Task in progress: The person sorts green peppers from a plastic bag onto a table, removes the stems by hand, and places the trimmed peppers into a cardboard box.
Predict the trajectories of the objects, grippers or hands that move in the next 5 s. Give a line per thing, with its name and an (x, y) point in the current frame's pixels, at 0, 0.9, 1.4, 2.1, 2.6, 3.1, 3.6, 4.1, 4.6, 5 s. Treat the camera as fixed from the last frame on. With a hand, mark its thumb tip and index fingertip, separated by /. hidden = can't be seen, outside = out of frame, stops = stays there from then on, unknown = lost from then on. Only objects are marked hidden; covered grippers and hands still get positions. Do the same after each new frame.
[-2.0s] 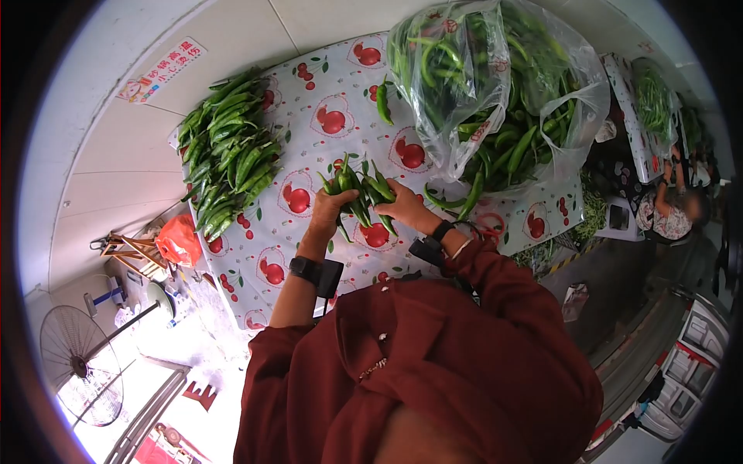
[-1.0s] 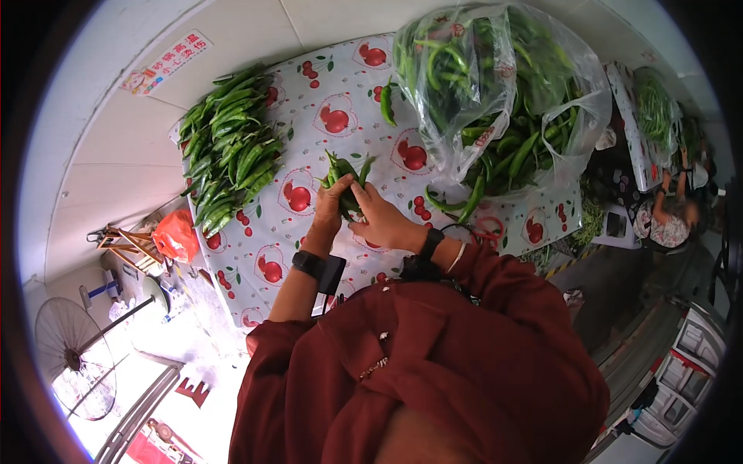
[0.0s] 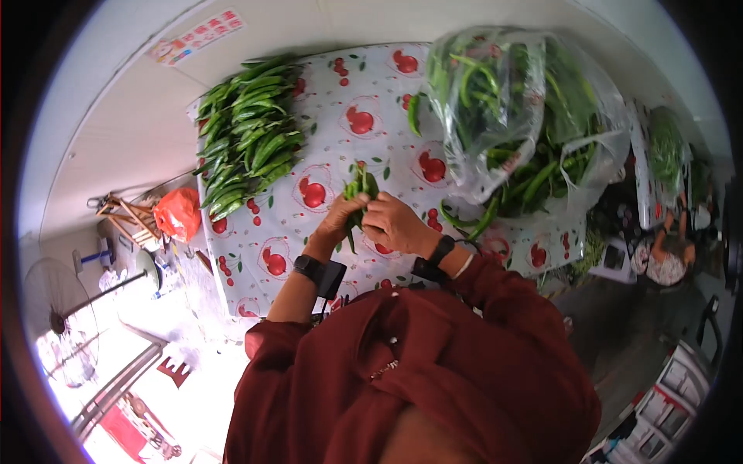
bunch of green peppers: (359, 193) (207, 158) (205, 86) (224, 82) hidden hidden hidden hidden hidden hidden
left hand: (365, 196)/(371, 188) (224, 168)/(204, 147) (206, 103)/(197, 75) (220, 112)/(216, 69) (216, 128)/(202, 106) (301, 240)/(292, 220) (312, 243)/(306, 225) (468, 203)/(468, 160) (450, 138)/(453, 142) (406, 114)/(412, 121)
right hand: (368, 228)/(373, 227) (409, 195)/(408, 196) (408, 186)/(407, 190) (407, 183)/(407, 190) (408, 182)/(410, 191) (461, 223)/(459, 225) (520, 239)/(517, 240) (559, 181)/(558, 175) (599, 124)/(618, 113) (604, 112)/(610, 116)

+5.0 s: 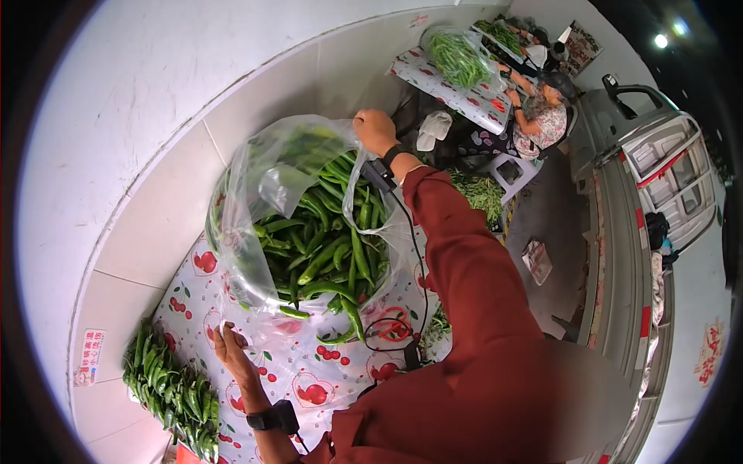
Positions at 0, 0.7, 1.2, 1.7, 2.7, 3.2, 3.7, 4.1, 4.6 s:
clear plastic bag of green peppers: (308, 211) (298, 212) (294, 220) (301, 227) (309, 221) (307, 223) (308, 221) (308, 222) (300, 229)
left hand: (223, 327)/(231, 326) (229, 326)/(236, 324) (229, 328)/(239, 326) (220, 331)/(232, 330) (231, 328)/(241, 328) (235, 331)/(242, 332) (238, 327)/(245, 327) (239, 327)/(247, 328) (240, 336)/(248, 336)
right hand: (350, 130)/(361, 123) (346, 113)/(347, 119) (326, 102)/(327, 117) (336, 118)/(339, 117) (310, 172)/(313, 142) (310, 175)/(321, 139) (313, 180)/(317, 143) (313, 182)/(316, 141) (283, 282)/(277, 242)

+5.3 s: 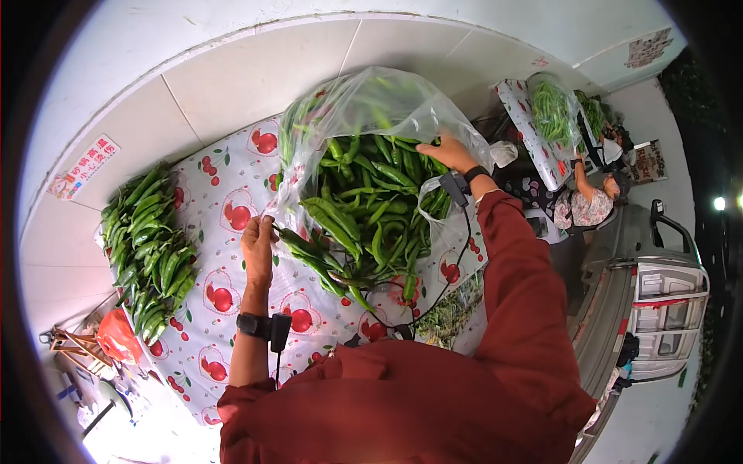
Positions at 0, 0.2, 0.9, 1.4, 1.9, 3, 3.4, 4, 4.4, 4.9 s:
handful of green peppers: hidden hidden hidden (403, 141) (400, 143) (356, 168) (334, 199) (267, 251) stops
left hand: (266, 217)/(274, 224) (267, 217)/(272, 223) (272, 218)/(272, 214) (276, 219)/(275, 214) (278, 219)/(277, 213) (271, 230)/(264, 217) (273, 240)/(256, 222) (259, 269)/(251, 254) (256, 280)/(256, 270) (246, 289)/(246, 279)
right hand: (418, 148)/(435, 128) (397, 149)/(416, 133) (389, 144)/(407, 134) (394, 147)/(411, 127) (393, 153)/(419, 120) (371, 206)/(389, 163) (352, 240)/(358, 189) (287, 279)/(274, 253) (407, 171)/(404, 165) (427, 141)/(424, 148)

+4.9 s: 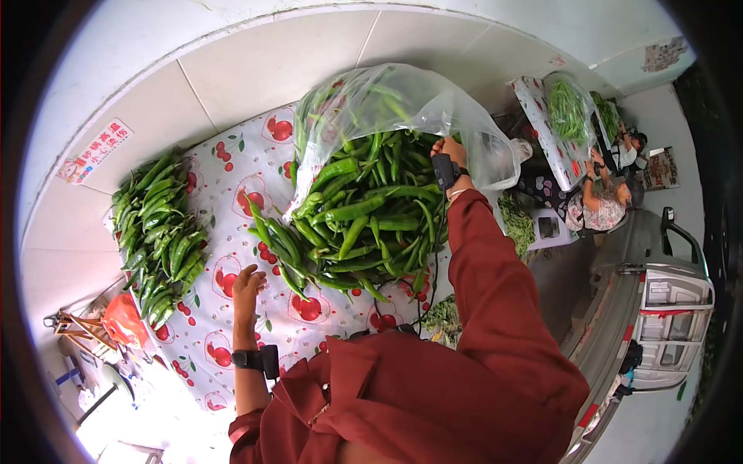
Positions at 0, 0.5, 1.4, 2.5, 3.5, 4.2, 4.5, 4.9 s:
long green pepper: hidden hidden (304, 287) (224, 332) hidden (221, 329) stops
left hand: (256, 275)/(257, 266) (256, 277)/(256, 268) (272, 266)/(281, 258) (232, 354)/(223, 348) (212, 287)/(188, 272) (206, 281)/(186, 261) (199, 277)/(190, 265) (199, 275)/(194, 269)
right hand: (443, 134)/(440, 141) (442, 154)/(444, 162) (346, 304)/(342, 292) (431, 279)/(430, 283) (429, 281)/(428, 281) (426, 285)/(426, 285) (426, 287)/(425, 289) (420, 291)/(420, 294)

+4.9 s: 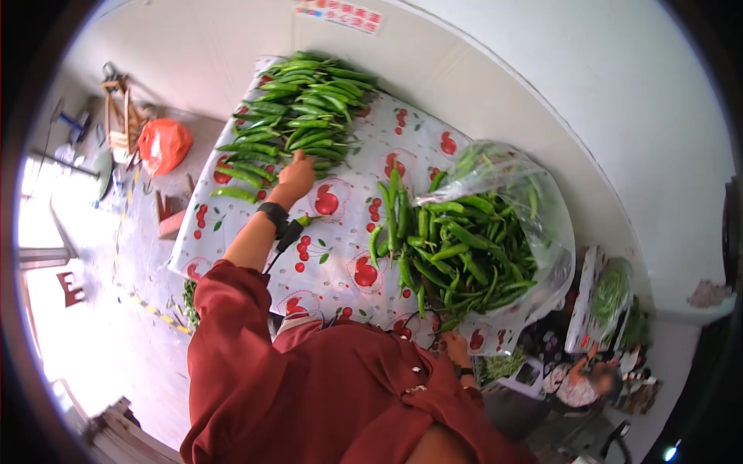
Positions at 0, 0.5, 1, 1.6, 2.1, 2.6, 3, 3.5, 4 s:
long green pepper: (301, 223) (301, 223) (301, 224) (430, 130) stops
left hand: (309, 172)/(308, 164) (304, 168)/(302, 156) (295, 234)/(293, 220) (403, 193)/(408, 179) (307, 273)/(316, 250) (315, 271)/(319, 248) (314, 271)/(318, 248) (310, 271)/(316, 248) (303, 273)/(310, 249)
right hand: (444, 332)/(440, 335) (441, 337)/(437, 337) (441, 335)/(437, 337) (440, 335)/(437, 339) (458, 341)/(462, 339) stops

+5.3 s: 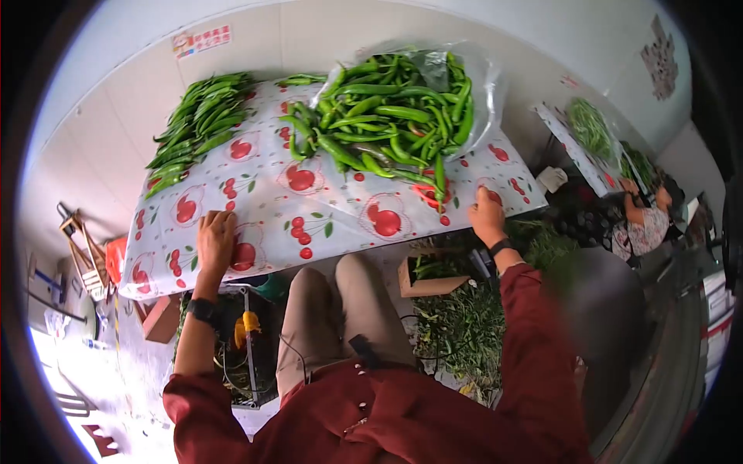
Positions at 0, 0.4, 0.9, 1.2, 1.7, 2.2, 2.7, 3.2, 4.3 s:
left hand: (231, 222)/(232, 217) (228, 220)/(229, 219) (226, 220)/(227, 219) (226, 221)/(226, 218) (227, 217)/(229, 215) (228, 216)/(230, 214) (229, 218)/(228, 215) (222, 214)/(223, 213) (314, 158)/(326, 138)
right hand: (474, 206)/(480, 187) (475, 206)/(482, 191) (474, 205)/(482, 189) (473, 206)/(480, 192) (473, 204)/(480, 196) (475, 202)/(481, 194) (479, 199)/(479, 192) (476, 202)/(480, 196) (432, 192)/(442, 185)

